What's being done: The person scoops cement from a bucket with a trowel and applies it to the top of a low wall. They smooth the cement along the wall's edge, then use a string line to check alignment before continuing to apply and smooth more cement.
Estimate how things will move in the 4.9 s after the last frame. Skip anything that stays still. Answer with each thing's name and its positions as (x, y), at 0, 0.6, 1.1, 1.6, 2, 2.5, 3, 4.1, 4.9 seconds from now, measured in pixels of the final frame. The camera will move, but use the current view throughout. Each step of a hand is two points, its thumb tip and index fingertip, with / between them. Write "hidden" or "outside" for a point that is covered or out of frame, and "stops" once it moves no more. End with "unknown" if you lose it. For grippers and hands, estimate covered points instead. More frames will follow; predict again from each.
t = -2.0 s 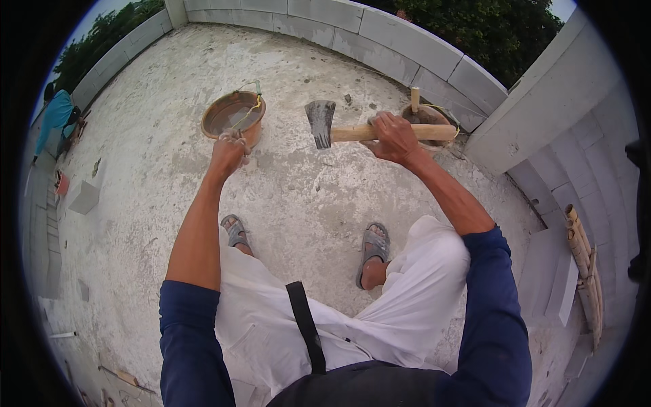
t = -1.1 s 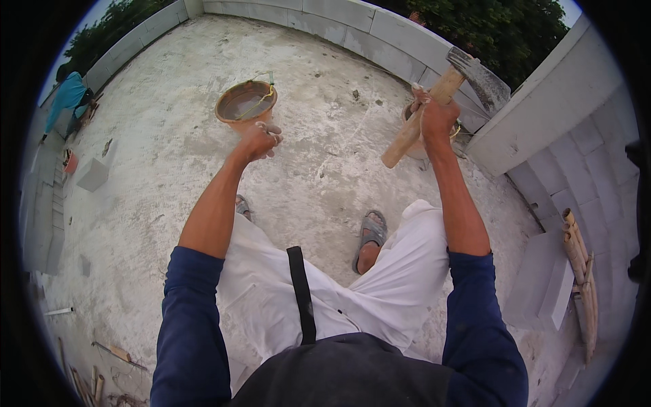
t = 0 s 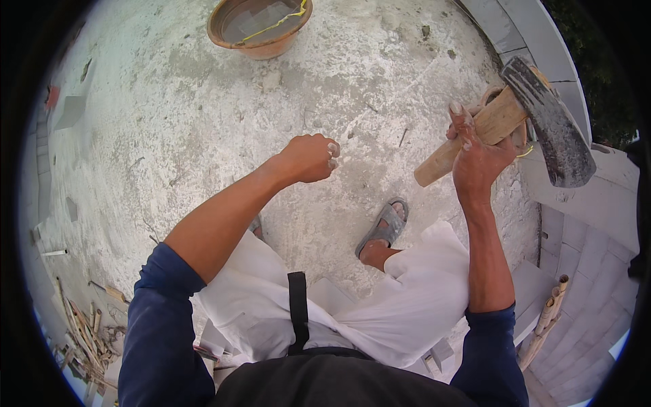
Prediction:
hatchet with wooden handle: (500, 116) (512, 190) hidden hidden hidden hidden hidden hidden hidden
left hand: (334, 164)/(331, 159) outside outside/(140, 393) (107, 316)/(127, 310) (30, 217)/(35, 215) unknown
right hand: (454, 116)/(468, 110) (496, 209)/(510, 173) unknown

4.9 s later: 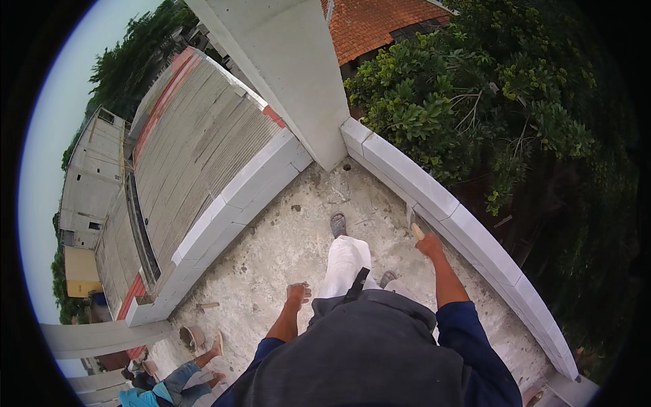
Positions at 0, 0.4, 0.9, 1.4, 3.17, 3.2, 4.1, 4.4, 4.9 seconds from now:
hatchet with wooden handle: (417, 231) (404, 240) (371, 193) (345, 144) (354, 152) (353, 153) (342, 146) (338, 141) (336, 135)
left hand: (304, 283)/(308, 284) (310, 175)/(312, 181) (332, 135)/(334, 142) (333, 134)/(337, 140) (332, 114)/(335, 115) (331, 113)/(334, 114) stops
right hand: (418, 245)/(424, 241) (399, 246)/(406, 250) (366, 194)/(367, 201) (341, 146)/(343, 152) (347, 151)/(350, 155) (347, 152)/(350, 156) (337, 149)/(345, 144) (332, 142)/(340, 136) (331, 136)/(339, 132)

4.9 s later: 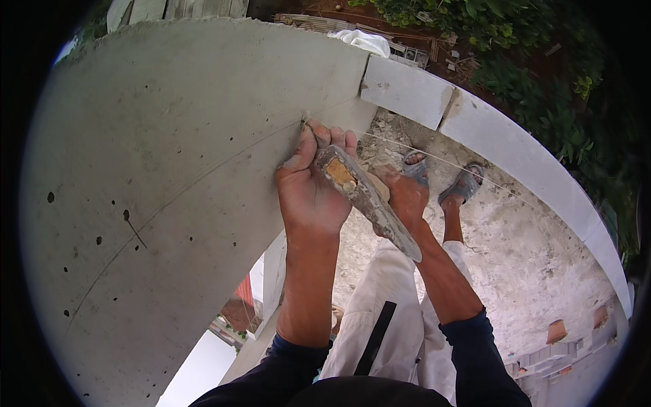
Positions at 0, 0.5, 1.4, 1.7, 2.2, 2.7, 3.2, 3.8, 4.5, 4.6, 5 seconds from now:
hatchet with wooden handle: (370, 190) (372, 189) (365, 180) (396, 199) (516, 277) (500, 301) (503, 309) (456, 356) (504, 358) (493, 355) (490, 373)
thin white string line: (395, 143) (394, 142) (395, 142) (407, 147) (433, 151) (453, 155) (468, 158) hidden hidden hidden hidden
left hand: (301, 133)/(313, 122) (300, 135)/(311, 124) (296, 132)/(308, 120) (308, 141)/(320, 131) (337, 107)/(345, 102) (325, 82)/(323, 75) (381, 118)/(382, 109) (558, 253)/(555, 239) (587, 279)/(587, 270) (597, 285)/(597, 277) (611, 303)/(610, 307)
right hand: (359, 200)/(373, 170) (364, 200)/(374, 166) (358, 194)/(378, 157) (386, 213)/(403, 185) (512, 280)/(509, 280) (498, 301)/(489, 310) (500, 312)/(490, 317) (453, 358)/(441, 358) (501, 361)/(491, 358) (490, 357)/(481, 356) (488, 375)/(480, 374)

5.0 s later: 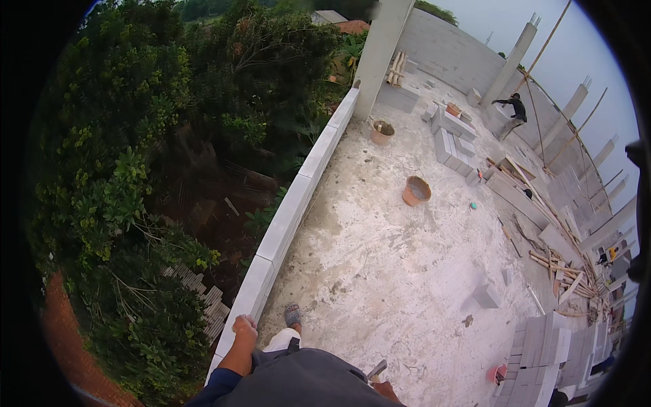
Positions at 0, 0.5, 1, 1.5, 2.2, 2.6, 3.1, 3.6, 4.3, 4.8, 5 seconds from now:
hatchet with wooden handle: (375, 377) (379, 319) (411, 218) (411, 174) (418, 164) (423, 125) (416, 115) (414, 117) (412, 107) (397, 105) (388, 106)
left hand: (242, 315)/(243, 315) (266, 239)/(269, 240) (286, 209)/(289, 207) (324, 160)/(326, 160) (345, 111)/(345, 112) (352, 105)/(350, 108) (351, 90)/(351, 93) (350, 95)/(350, 96) (350, 95)/(349, 98) (353, 105)/(350, 107) (356, 115)/(352, 115)
right hand: (372, 383)/(375, 389) (374, 321)/(375, 330) (410, 221)/(413, 227) (410, 176)/(414, 182) (417, 166)/(420, 173) (423, 125)/(426, 129) (415, 115)/(417, 118) (413, 116)/(416, 121) (411, 107)/(414, 110) (395, 104)/(396, 107) (387, 105)/(386, 107)

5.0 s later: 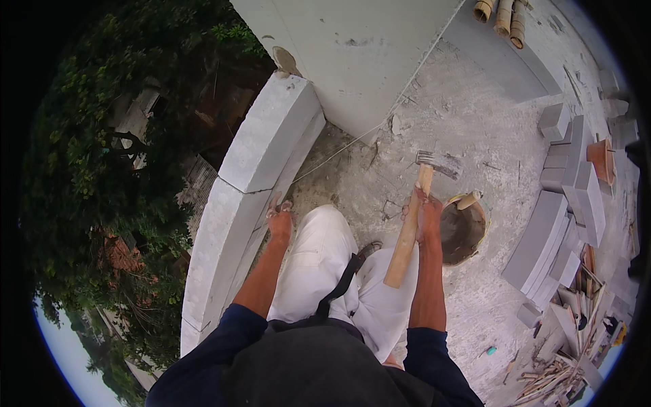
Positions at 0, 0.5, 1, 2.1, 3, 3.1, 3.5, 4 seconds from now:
hatchet with wooden handle: (422, 188) (419, 186) (405, 170) (409, 169) (427, 202) (425, 200) (396, 157) (378, 122)
left hand: (287, 201)/(282, 192) (342, 170)/(337, 164) (336, 174)/(331, 172) (311, 223)/(311, 221) (281, 33)/(288, 26) (284, 33)/(289, 27) (284, 34)/(290, 28) (287, 35)/(294, 31)
right hand: (418, 184)/(414, 193) (410, 183)/(409, 190) (395, 170)/(395, 176) (401, 165)/(401, 171) (413, 209)/(418, 212) (413, 209)/(418, 209) (382, 175)/(402, 165) (369, 144)/(390, 131)

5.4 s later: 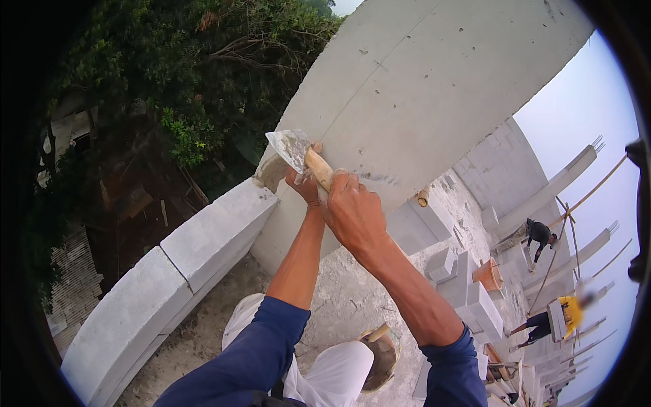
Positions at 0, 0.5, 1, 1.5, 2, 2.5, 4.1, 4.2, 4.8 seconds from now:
hatchet with wooden handle: (319, 169) (319, 171) (339, 165) (329, 171) (329, 168) (355, 198) (293, 330) stops
thin white string line: hidden hidden hidden hidden hidden hidden (299, 277) (304, 277) (335, 172)
small metal nail: hidden hidden hidden (309, 159) (309, 155) (310, 151) (312, 143) (312, 143) hidden
left hand: (316, 150)/(313, 148) (319, 153)/(315, 149) (323, 153)/(313, 143) (314, 153)/(314, 147) (314, 154)/(311, 150) (315, 153)/(312, 146) (258, 281)/(253, 276) (260, 271)/(255, 265) (302, 132)/(291, 132)
right hand: (332, 193)/(343, 181) (332, 194)/(344, 183) (348, 183)/(367, 180) (336, 190)/(354, 183) (326, 191)/(345, 184) (338, 212)/(358, 210) (366, 254)/(360, 253) (371, 255)/(364, 253) (394, 221)/(393, 210)

